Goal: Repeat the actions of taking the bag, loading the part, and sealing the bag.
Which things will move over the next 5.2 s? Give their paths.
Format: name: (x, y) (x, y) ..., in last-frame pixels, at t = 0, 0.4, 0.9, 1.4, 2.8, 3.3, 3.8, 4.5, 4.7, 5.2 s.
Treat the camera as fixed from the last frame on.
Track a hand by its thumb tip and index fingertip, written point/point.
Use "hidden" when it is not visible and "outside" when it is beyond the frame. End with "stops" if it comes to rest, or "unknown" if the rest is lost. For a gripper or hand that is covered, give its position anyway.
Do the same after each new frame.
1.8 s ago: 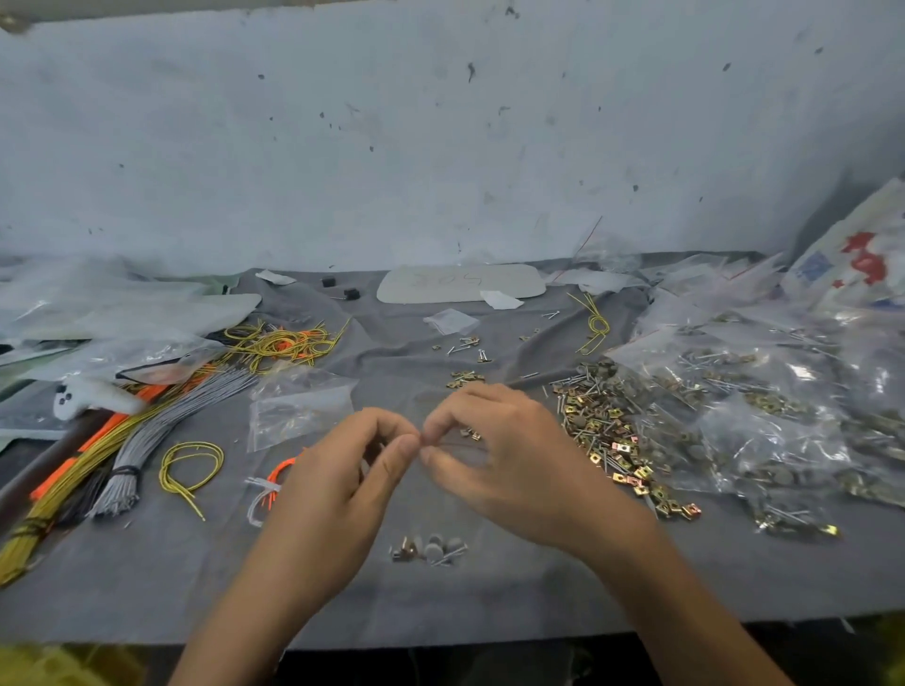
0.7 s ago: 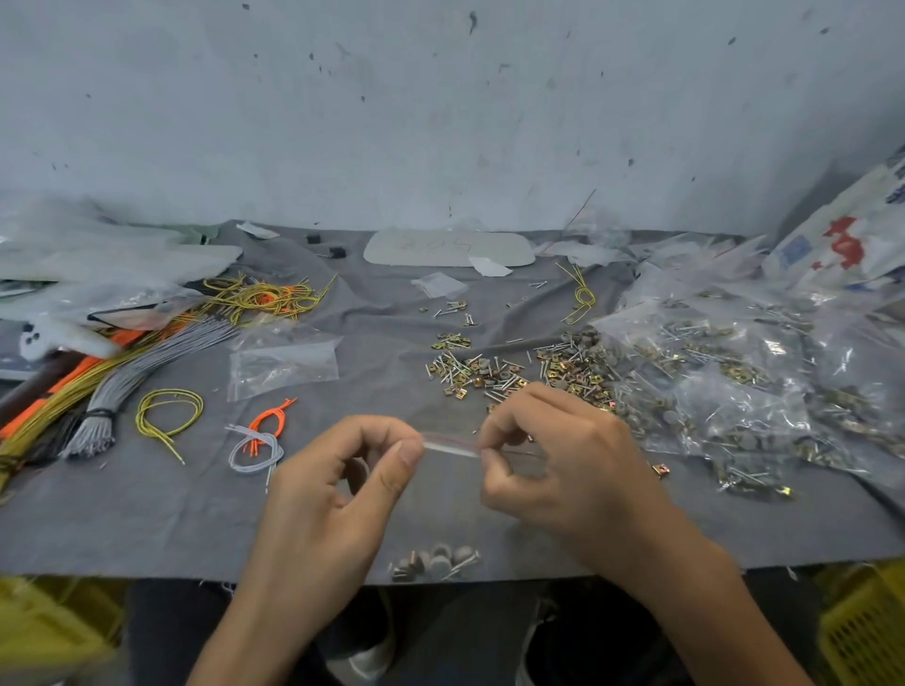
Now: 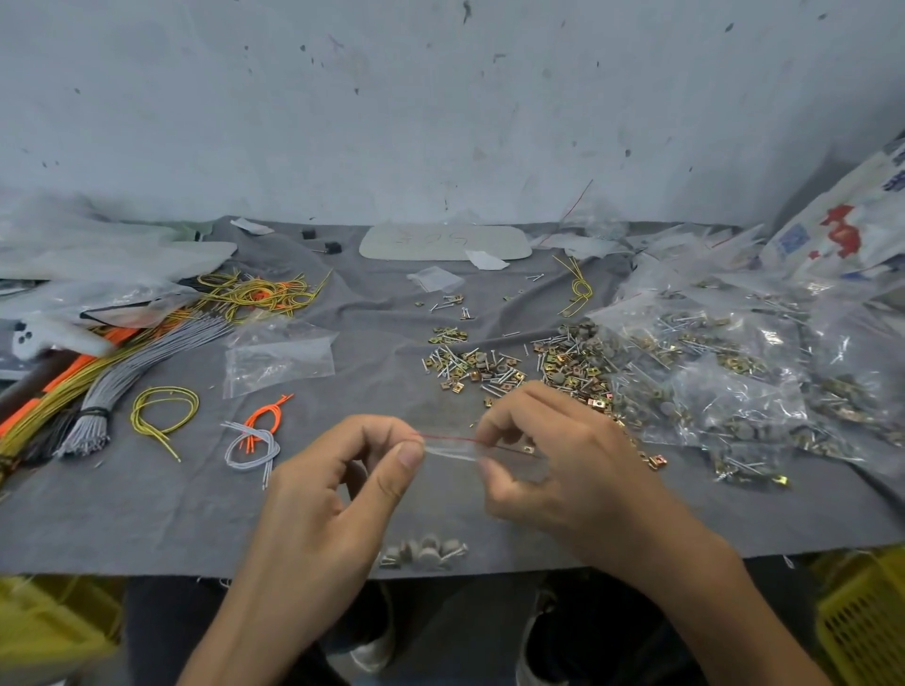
clear zip bag with screws, clips and caps: (441, 506) (463, 503) (457, 488) (477, 510) (503, 503) (703, 268) hidden hidden hidden hidden
small clear zip bag: (280, 364) (280, 364) (280, 364) (280, 364) (280, 364) (280, 364) (285, 356) (386, 351) (383, 375) (363, 419)
left hand: (416, 449)/(416, 449) (418, 447)/(420, 447) (381, 445)/(389, 436) (503, 463)/(491, 455) (426, 482)/(417, 489) (306, 386)/(299, 394) (291, 378)/(275, 366) (336, 343)/(354, 357) (335, 372)/(346, 382) (382, 458)/(387, 444)
right hand: (486, 463)/(485, 447) (506, 445)/(506, 445) (529, 432)/(525, 441) (508, 446)/(499, 440) (553, 447)/(543, 458) (760, 195)/(758, 202) (693, 318)/(731, 327) (415, 401)/(426, 380) (413, 415)/(407, 428) (391, 425)/(401, 444)

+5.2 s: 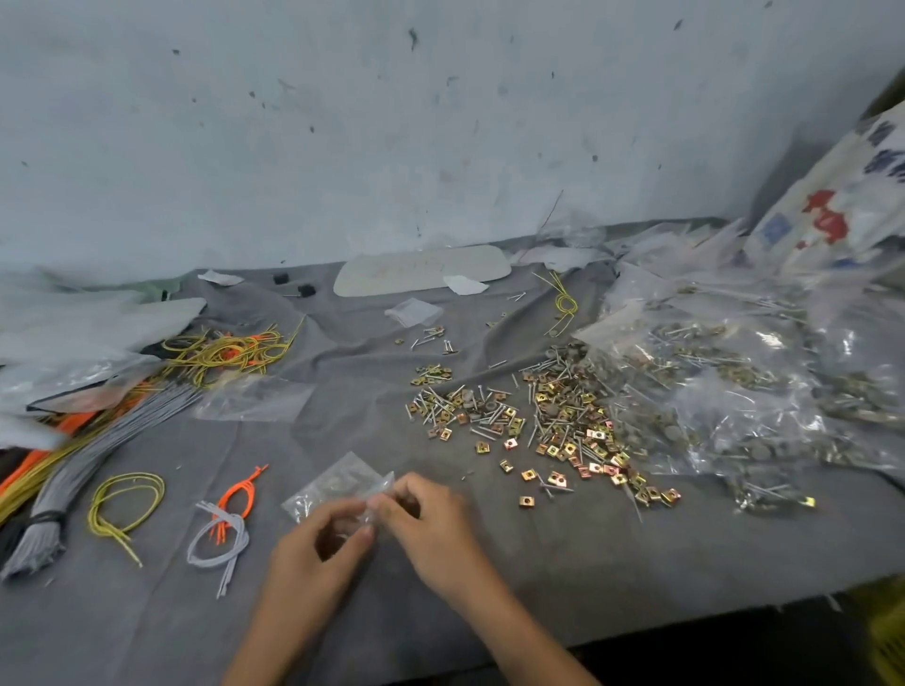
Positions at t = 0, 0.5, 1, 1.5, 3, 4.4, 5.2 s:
small clear zip bag: (339, 495) (342, 478) (322, 497) (325, 483) (333, 472) (323, 475) (326, 475)
left hand: (367, 532)/(370, 517) (364, 522)/(369, 515) (366, 523)/(378, 474) (352, 505)/(368, 479) (367, 484)/(380, 470) (360, 495)/(380, 464) (360, 492)/(376, 462)
right hand: (372, 497)/(384, 518) (365, 511)/(375, 513) (386, 500)/(398, 501) (390, 505)/(370, 477) (468, 440)/(476, 426) (387, 478)/(374, 480) (391, 479)/(378, 473)

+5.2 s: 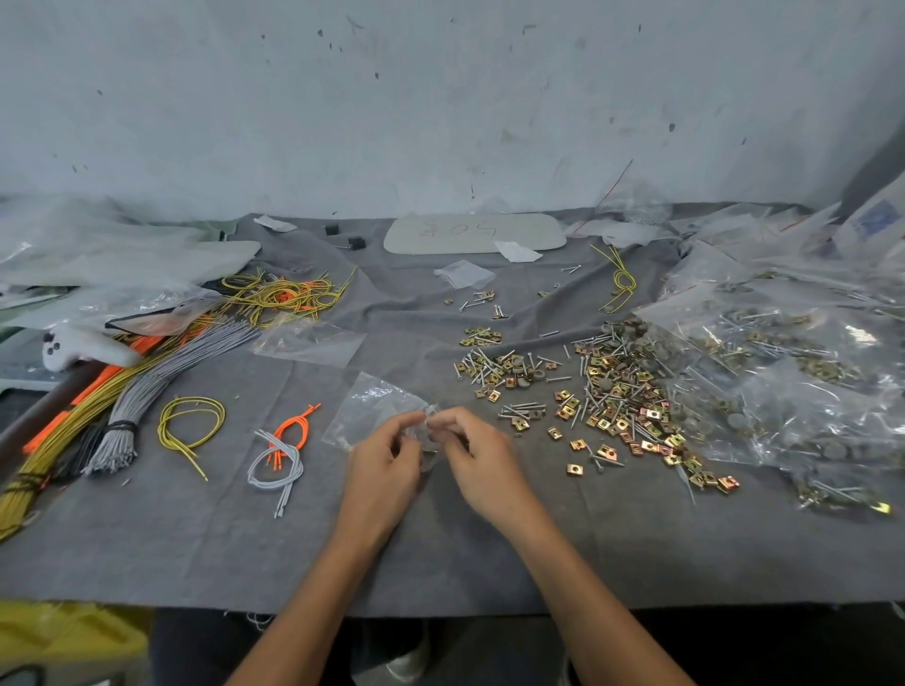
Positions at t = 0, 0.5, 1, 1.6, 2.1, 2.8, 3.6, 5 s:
right hand: (440, 431)/(428, 423) (508, 405)/(501, 401) (500, 403)/(501, 393) (488, 400)/(481, 404) (438, 442)/(426, 437) (534, 415)/(524, 415) (435, 436)/(440, 437) (466, 436)/(466, 437)

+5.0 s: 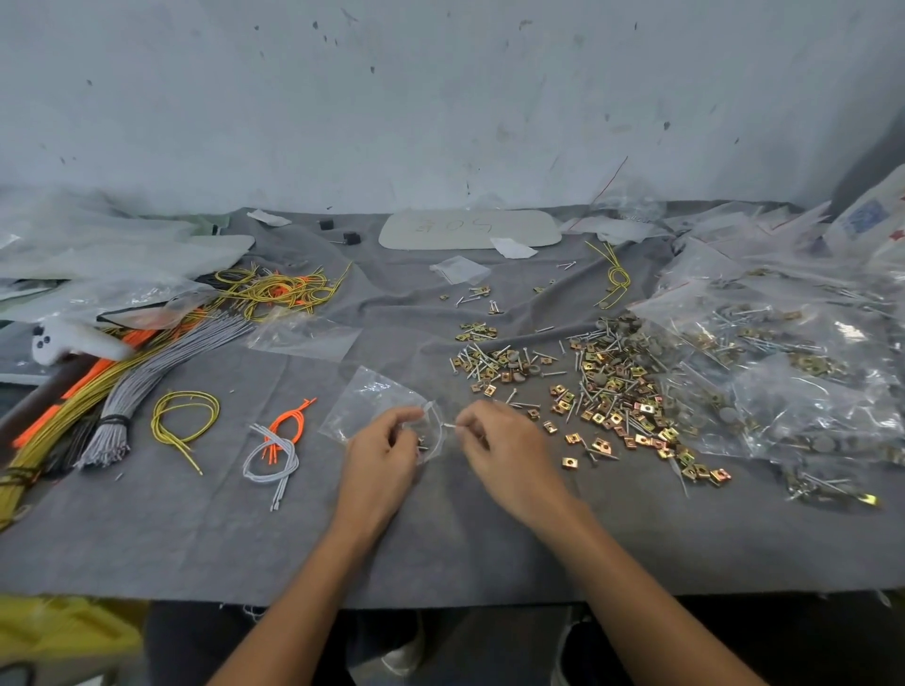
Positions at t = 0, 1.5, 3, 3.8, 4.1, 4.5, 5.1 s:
square brass clip: hidden hidden hidden (446, 422) (440, 425) (432, 428) (422, 433)
right hand: (461, 430)/(462, 432) (532, 397)/(506, 393) (471, 441)/(456, 426) (455, 425)/(444, 420) (432, 442)/(419, 435) (437, 441)/(422, 429) (488, 396)/(472, 381)

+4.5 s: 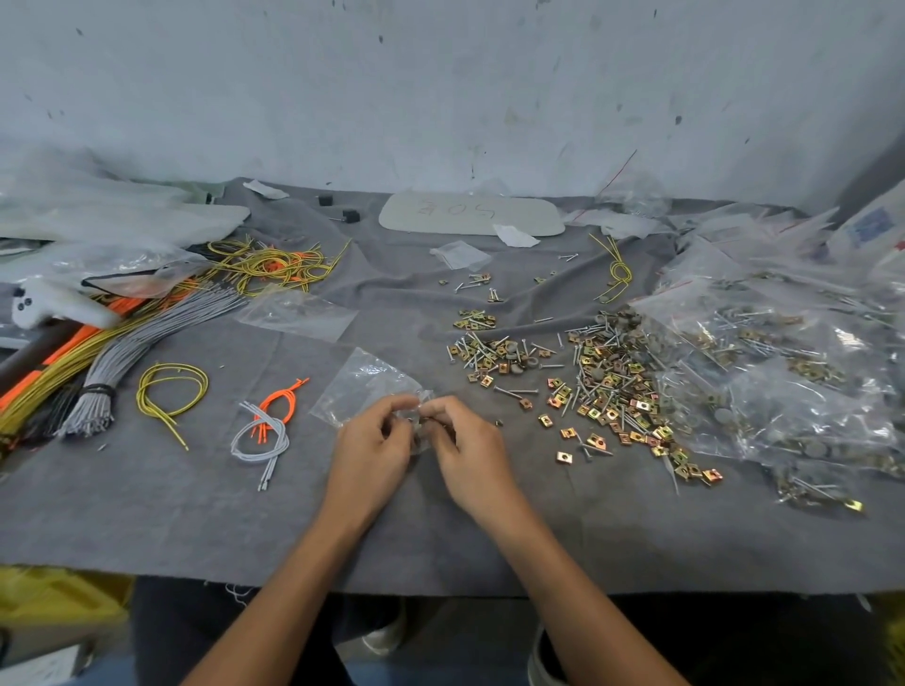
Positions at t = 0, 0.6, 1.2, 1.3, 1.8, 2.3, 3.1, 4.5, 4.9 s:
right hand: (432, 427)/(418, 414) (485, 384)/(469, 368) (483, 386)/(481, 385) (481, 389)/(476, 388) (474, 387)/(478, 389) (423, 431)/(415, 424) (436, 437)/(422, 423) (445, 420)/(437, 407) (522, 391)/(529, 395)

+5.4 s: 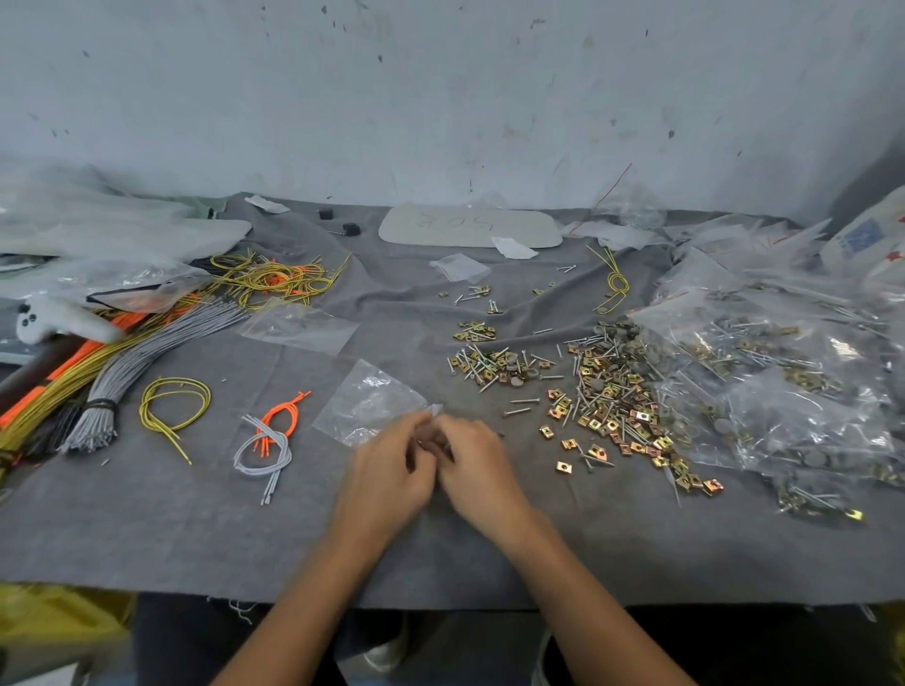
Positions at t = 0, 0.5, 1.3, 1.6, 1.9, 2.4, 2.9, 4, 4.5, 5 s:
left hand: (421, 451)/(436, 409) (381, 435)/(391, 416) (433, 444)/(425, 415) (428, 444)/(423, 417) (426, 444)/(423, 417) (412, 438)/(419, 416) (406, 441)/(418, 415) stops
right hand: (429, 445)/(423, 439) (450, 452)/(430, 442) (532, 363)/(534, 362) (516, 350)/(504, 345) (518, 362)/(519, 352) (489, 369)/(487, 377) (423, 437)/(413, 425) (441, 437)/(440, 429) (430, 453)/(420, 442) (518, 377)/(516, 373)

